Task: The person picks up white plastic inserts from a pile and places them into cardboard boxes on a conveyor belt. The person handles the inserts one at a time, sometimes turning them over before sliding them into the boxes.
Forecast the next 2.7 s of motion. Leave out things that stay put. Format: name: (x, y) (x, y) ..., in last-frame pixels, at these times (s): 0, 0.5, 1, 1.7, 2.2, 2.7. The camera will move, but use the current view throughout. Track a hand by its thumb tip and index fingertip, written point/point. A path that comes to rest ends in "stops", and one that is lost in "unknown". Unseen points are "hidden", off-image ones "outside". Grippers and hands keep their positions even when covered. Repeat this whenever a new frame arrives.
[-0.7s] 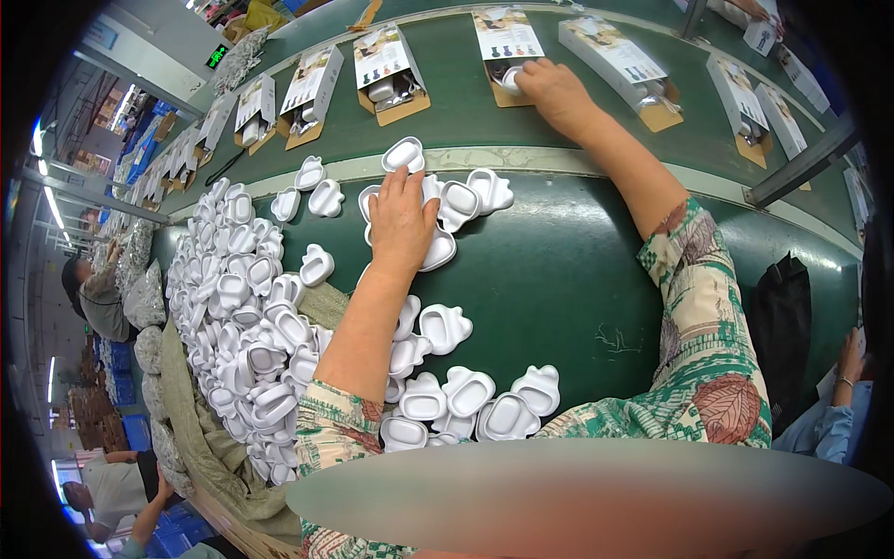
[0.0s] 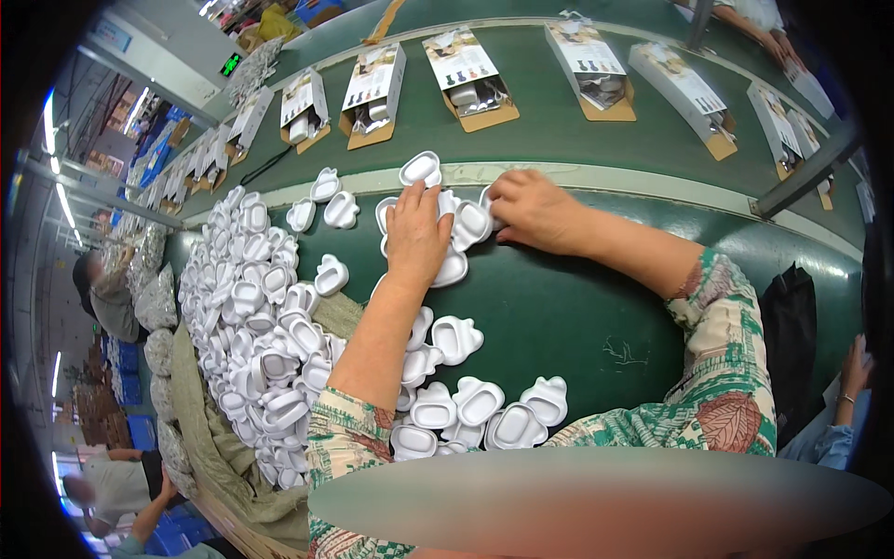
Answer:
white plastic insert: (493, 204) (535, 88) (620, 105) stops
white plastic insert: (420, 170) (420, 170) (493, 156) (551, 94) stops
white plastic insert: (471, 224) (471, 224) (481, 220) (495, 215) (511, 142) (560, 82)
white plastic insert: (455, 338) (455, 338) (455, 338) (455, 338) (440, 280) (441, 253)
white plastic insert: (419, 363) (419, 363) (419, 363) (419, 363) (414, 301) (414, 275)
white plastic insert: (478, 400) (478, 400) (478, 400) (500, 369) (515, 348) (531, 326)
left hand: (445, 218)/(433, 187) (462, 211)/(465, 178) (500, 255)/(541, 227) (525, 411)/(554, 368) (481, 328)/(491, 280) (536, 397)/(561, 351)
right hand: (503, 238)/(500, 215) (534, 95)/(535, 85) (514, 165)/(509, 159) (514, 216)/(507, 197) (526, 152)/(524, 146) (512, 99)/(506, 93)

